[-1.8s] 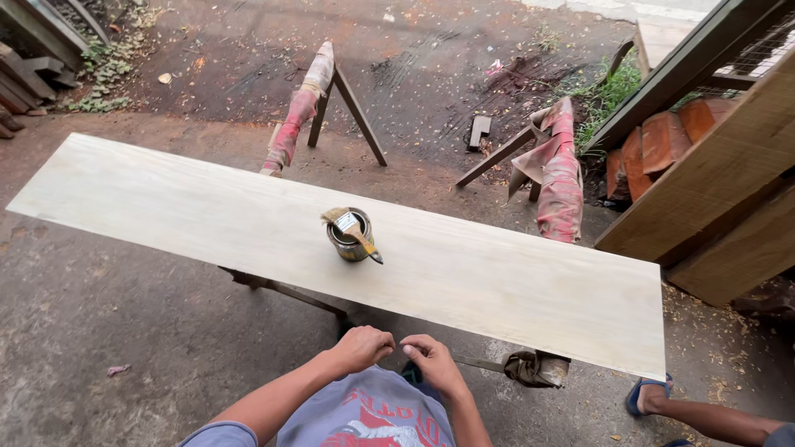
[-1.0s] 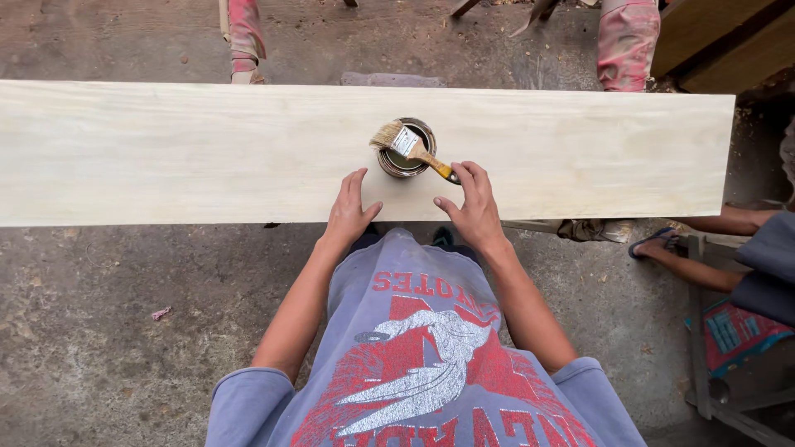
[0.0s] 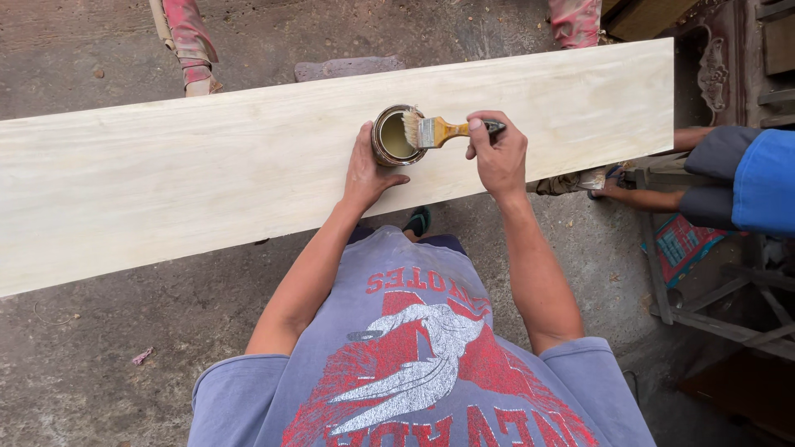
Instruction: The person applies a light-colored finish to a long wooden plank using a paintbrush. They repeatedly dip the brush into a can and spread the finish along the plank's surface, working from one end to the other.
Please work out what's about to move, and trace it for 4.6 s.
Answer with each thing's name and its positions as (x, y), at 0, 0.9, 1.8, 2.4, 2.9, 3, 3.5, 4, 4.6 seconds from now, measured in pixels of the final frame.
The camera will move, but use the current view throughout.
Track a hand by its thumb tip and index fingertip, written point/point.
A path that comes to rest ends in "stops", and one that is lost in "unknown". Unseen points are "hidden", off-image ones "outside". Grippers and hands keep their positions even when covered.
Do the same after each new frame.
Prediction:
yellow-handled paintbrush: (445, 130) (556, 123) (530, 102) (582, 97) (635, 92) (682, 81) (686, 85) (664, 100) (586, 185)
open yellow and green finish can: (399, 137) (425, 133) stops
left hand: (406, 180)/(368, 121) (365, 215)/(343, 188) (334, 311)/(293, 313) (364, 295)/(331, 290) (384, 272)/(353, 257) (397, 264)/(366, 246) (444, 215)/(421, 186) (448, 218)/(425, 185) (441, 218)/(427, 186)
right hand: (470, 120)/(470, 122) (565, 121)/(564, 117) (525, 116)/(529, 111) (593, 100)/(594, 96) (637, 92)/(637, 92) (667, 79)/(666, 82) (679, 83)/(680, 82) (670, 100)/(669, 103) (569, 199)/(572, 197)

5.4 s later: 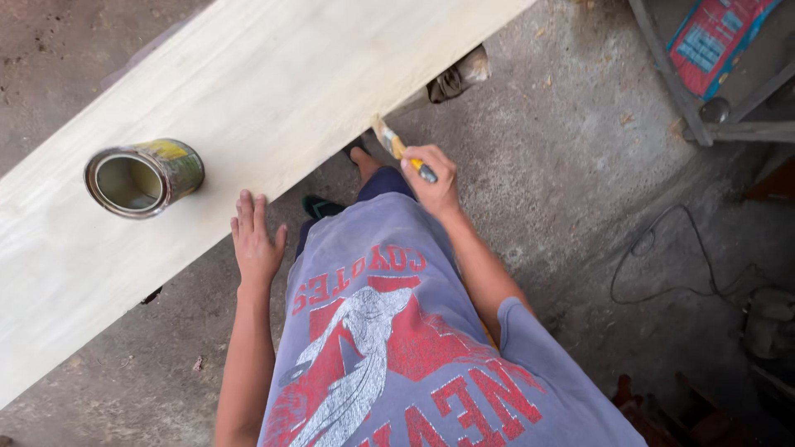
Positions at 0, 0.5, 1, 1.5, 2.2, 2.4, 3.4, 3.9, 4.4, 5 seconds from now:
yellow-handled paintbrush: (400, 148) (539, 63) (515, 54) (576, 28) (275, 242) (281, 208) (336, 84) (261, 106) (284, 139) (208, 134)
left hand: (284, 225)/(259, 190) (252, 233)/(226, 212) (309, 301)/(283, 295) (341, 268)/(314, 253) (299, 355)/(277, 349) (286, 369)/(265, 365) (275, 331)/(258, 325) (257, 318)/(272, 326) (256, 227)/(235, 206) (293, 216)/(260, 191)
right hand: (407, 156)/(409, 148) (554, 71)/(560, 62) (518, 64)/(522, 56) (577, 44)/(580, 36) (299, 259)/(287, 254) (306, 226)/(297, 221) (332, 89)/(325, 82) (263, 108)/(260, 104) (302, 144)/(296, 138) (228, 128)/(221, 118)

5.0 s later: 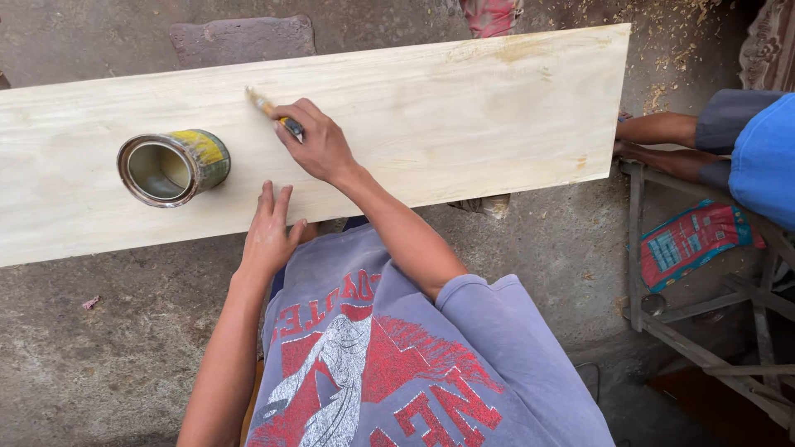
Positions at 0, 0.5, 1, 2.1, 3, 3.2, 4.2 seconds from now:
yellow-handled paintbrush: (273, 113) (646, 45) hidden (352, 66) (393, 101) (264, 85) (228, 137)
open yellow and green finish can: (174, 168) (174, 168) (174, 168) (174, 168) (78, 166) (35, 171) outside
left hand: (302, 220)/(285, 183) (335, 203)/(335, 153) (355, 202)/(378, 142) (302, 201)/(279, 183) (193, 165)/(100, 131) (170, 174)/(67, 145) (150, 194)/(38, 186)
right hand: (294, 118)/(293, 107) (638, 31)/(641, 32) unknown

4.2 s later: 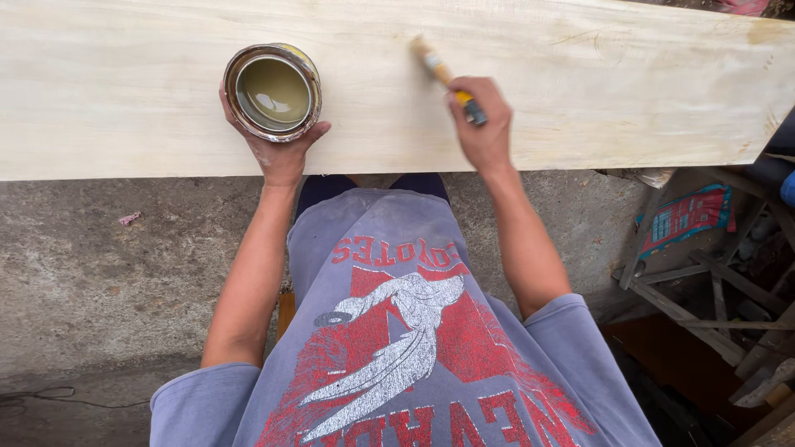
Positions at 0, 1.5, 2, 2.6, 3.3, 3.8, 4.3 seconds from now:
yellow-handled paintbrush: (447, 79) (600, 140) (333, 95) (228, 129) (448, 144) (574, 95) (321, 23)
open yellow and green finish can: (273, 93) (199, 174) (152, 182) (35, 165) (183, 120) (191, 104) (168, 110)
left hand: (329, 122)/(222, 86) (253, 192)/(155, 172) (207, 198)/(115, 174) (114, 188)/(11, 162) (236, 160)/(157, 104) (245, 141)/(160, 90) (232, 146)/(136, 103)
right hand: (451, 101)/(454, 92) (596, 145)/(599, 145) (351, 111)/(353, 103) (258, 151)/(257, 141) (437, 133)/(439, 144) (600, 91)/(579, 96) (349, 25)/(350, 25)

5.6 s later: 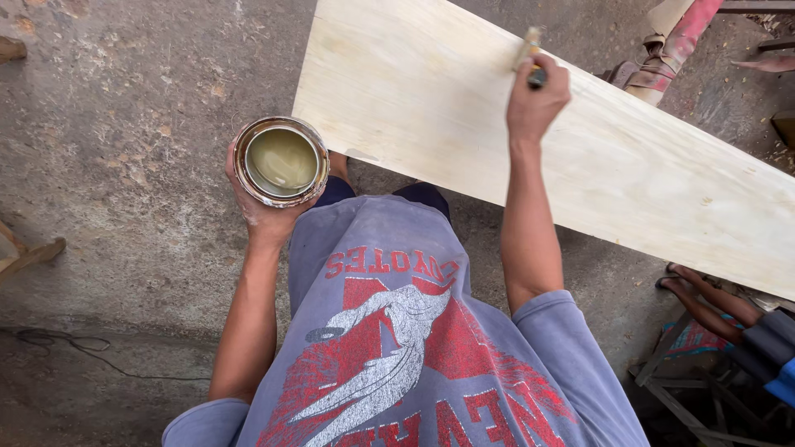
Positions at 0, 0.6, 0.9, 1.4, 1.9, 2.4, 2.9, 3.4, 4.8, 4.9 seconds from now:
yellow-handled paintbrush: (532, 58) (633, 120) (475, 102) (702, 214) (658, 187) (622, 190) (681, 186) (747, 159) hidden hidden
open yellow and green finish can: (281, 161) (275, 137) (314, 141) (414, 186) (444, 197) (446, 194) (432, 204) (403, 185) (327, 160) (325, 158)
left hand: (326, 190)/(236, 142) (318, 179)/(240, 113) (348, 185)/(277, 114) (439, 220)/(401, 168) (473, 228)/(429, 187) (470, 225)/(433, 186) (463, 227)/(425, 184) (437, 210)/(387, 164) (363, 195)/(288, 135) (362, 195)/(287, 135)
right hand: (534, 62)/(536, 60) (633, 113)/(635, 112) (482, 124)/(488, 116) (683, 210)/(691, 208) (660, 198)/(662, 192) (638, 210)/(639, 206) (674, 189)/(679, 188) (742, 149)/(746, 149) (458, 24)/(465, 26) (458, 24)/(465, 26)

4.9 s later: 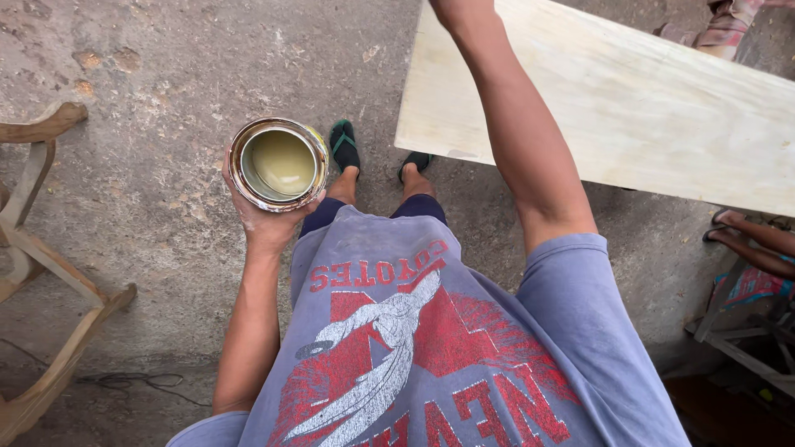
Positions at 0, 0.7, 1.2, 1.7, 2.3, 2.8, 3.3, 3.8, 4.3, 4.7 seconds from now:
yellow-handled paintbrush: hidden (474, 175) (632, 223) (626, 240) (592, 200) (609, 184) (490, 165) (484, 142) (558, 66) (692, 78)
open yellow and green finish can: (278, 165) (367, 142) (484, 167) (530, 170) (525, 189) (477, 184) (387, 157) (332, 145) (366, 155) (399, 135)
left hand: (324, 198)/(234, 146) (394, 186)/(354, 123) (486, 205)/(480, 152) (519, 209)/(528, 162) (520, 227)/(521, 178) (487, 223)/(478, 171) (413, 199)/(363, 134) (373, 186)/(294, 122) (401, 190)/(341, 134) (429, 170)/(384, 120)
right hand: (402, 3)/(409, 3) (472, 193)/(478, 187) (619, 227)/(625, 227) (624, 247)/(625, 246) (580, 213)/(584, 212) (601, 201)/(609, 197) (487, 194)/(492, 184) (485, 142)/(488, 137) (567, 74)/(563, 70) (676, 83)/(688, 79)

